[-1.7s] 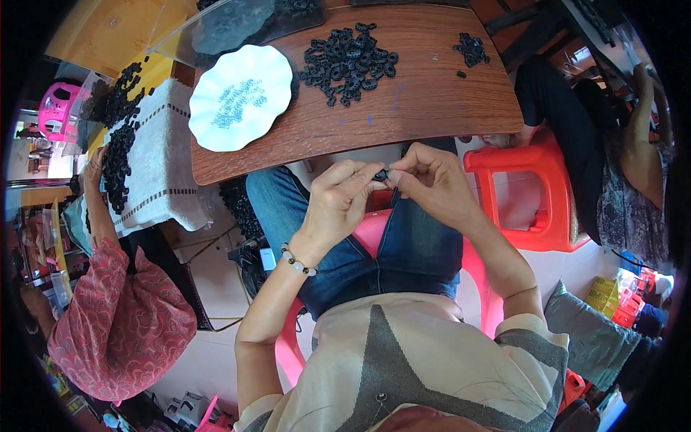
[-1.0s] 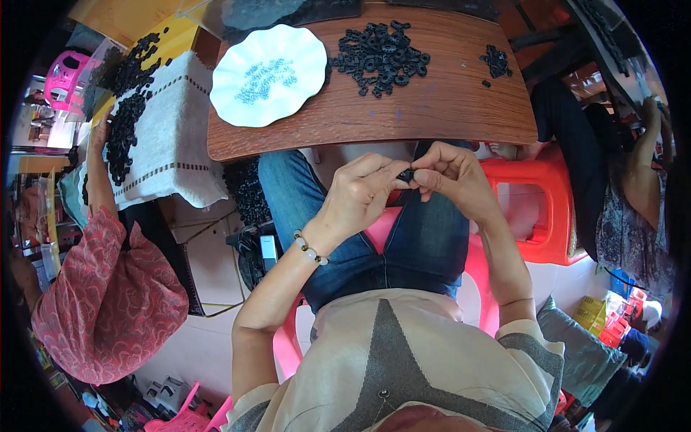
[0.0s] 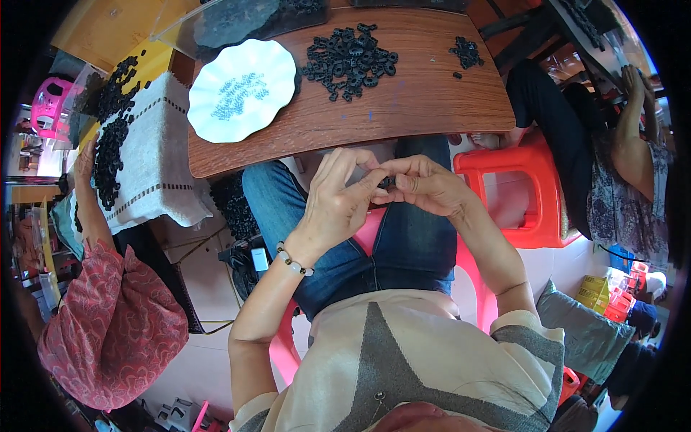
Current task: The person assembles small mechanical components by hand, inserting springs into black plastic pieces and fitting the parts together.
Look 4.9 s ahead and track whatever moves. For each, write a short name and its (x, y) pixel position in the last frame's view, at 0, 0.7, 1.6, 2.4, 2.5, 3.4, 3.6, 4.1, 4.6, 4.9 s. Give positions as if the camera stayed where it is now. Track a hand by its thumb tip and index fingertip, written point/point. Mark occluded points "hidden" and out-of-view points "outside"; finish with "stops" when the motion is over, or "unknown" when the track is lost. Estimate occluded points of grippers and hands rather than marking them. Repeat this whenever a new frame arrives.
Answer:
black plastic cord lock assembly: (387, 183) (367, 162) hidden hidden hidden hidden hidden hidden hidden hidden
left hand: (371, 193)/(386, 171) (365, 178)/(361, 153) (359, 166)/(357, 160) (352, 159)/(347, 157) (352, 159)/(347, 156) (336, 140)/(340, 127) (322, 134)/(340, 130) (328, 132)/(334, 119) (315, 129)/(326, 120) (315, 126)/(325, 117)
right hand: (401, 178)/(367, 170) (385, 159)/(369, 165) outside (368, 45)/(363, 38) (370, 45)/(364, 40) (341, 136)/(333, 119) (350, 112)/(343, 99) (344, 100)/(335, 93) (298, 66)/(295, 58) (272, 72)/(271, 67)

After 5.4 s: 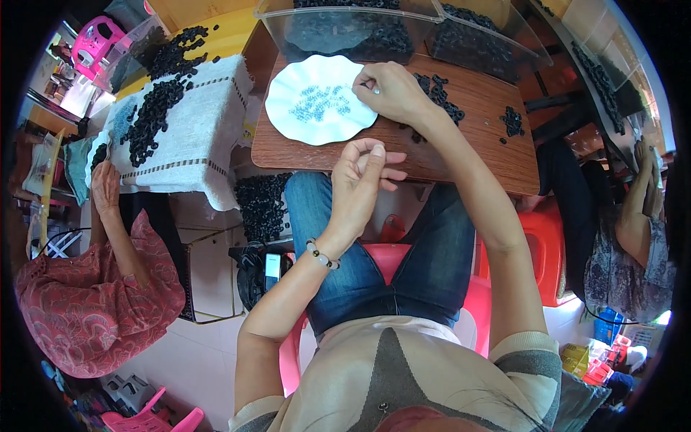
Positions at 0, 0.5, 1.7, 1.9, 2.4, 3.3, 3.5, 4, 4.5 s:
black oval plastic housing: hidden (366, 144) (396, 156) (393, 162) (394, 161) (399, 168) (399, 166) (400, 170) (401, 172)
small black plastic plunger: hidden hidden (416, 148) hidden hidden (411, 171) (410, 168) (410, 171) (409, 173)
small metal spring: hidden (385, 158) (401, 155) hidden hidden hidden hidden hidden hidden
left hand: (379, 145)/(382, 143) (354, 139)/(365, 132) (399, 164)/(396, 144) (400, 171)/(396, 150) (402, 171)/(398, 148) (404, 179)/(405, 158) stops
right hand: (357, 91)/(360, 88) (395, 161)/(392, 159) (408, 155)/(405, 148) (406, 160)/(401, 152) (423, 145)/(414, 144) (414, 165)/(407, 158) (416, 167)/(409, 160) (415, 170)/(413, 167) (415, 173)/(412, 169)

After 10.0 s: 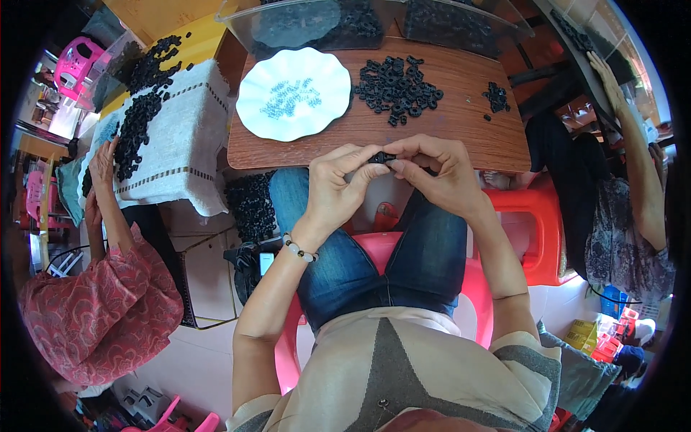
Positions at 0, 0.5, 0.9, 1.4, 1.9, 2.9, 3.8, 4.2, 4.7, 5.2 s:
black oval plastic housing: (378, 158) (383, 162) (382, 162) (384, 165) (385, 172) (387, 171) (390, 166) (364, 153) stops
small black plastic plunger: (391, 158) (403, 150) (397, 161) (396, 162) hidden hidden (404, 162) (415, 136) (405, 132) (405, 132)
left hand: (381, 168)/(381, 150) (387, 173)/(388, 154) (384, 172)/(386, 151) (383, 174)/(386, 154) (379, 181)/(388, 163) (383, 178)/(389, 161) (387, 175)/(392, 157) (374, 159)/(367, 144) stops
right hand: (397, 165)/(386, 149) (408, 157)/(399, 145) (401, 165)/(396, 158) (400, 167)/(396, 163) (399, 175)/(398, 174) (398, 172)/(394, 170) (404, 163)/(398, 152) (416, 141)/(416, 129) (407, 120)/(405, 106) (424, 104)/(421, 92)

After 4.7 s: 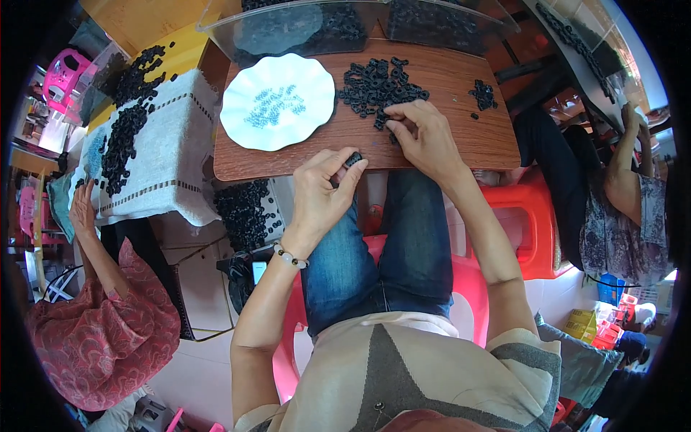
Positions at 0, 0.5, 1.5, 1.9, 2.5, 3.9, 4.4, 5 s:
black oval plastic housing: (353, 160) (352, 159) (353, 159) (359, 160) (365, 167) (381, 176) (382, 178) (367, 164)
small black plastic plunger: hidden hidden (385, 109) (374, 154) (374, 165) (390, 175) (389, 177) (371, 155)
left hand: (362, 165)/(354, 151) (361, 165)/(353, 150) (362, 166)/(356, 152) (360, 170)/(363, 149) (366, 176)/(368, 154) (375, 187)/(382, 165) (370, 189)/(380, 166) (365, 180)/(361, 154)
right hand: (394, 123)/(391, 109) (410, 106)/(406, 94) (389, 116)/(384, 104) (381, 154)/(373, 147) (381, 166)/(379, 161) (393, 172)/(372, 161) (398, 172)/(363, 168) (392, 148)/(361, 162)

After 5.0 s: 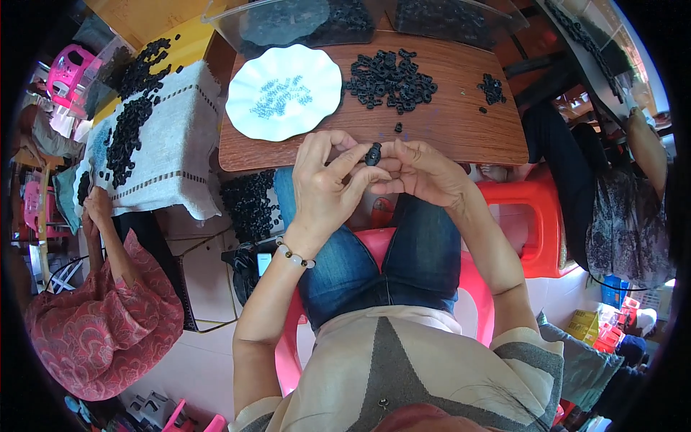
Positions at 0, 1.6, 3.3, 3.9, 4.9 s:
left hand: (370, 172)/(367, 145) (365, 163)/(358, 163) (367, 150)/(363, 133) (376, 159)/(366, 145) (363, 149)/(357, 131)
right hand: (398, 139)/(367, 153) (427, 83)/(425, 81) (391, 133)/(389, 129) (317, 72)/(313, 72) (325, 91)/(322, 80)

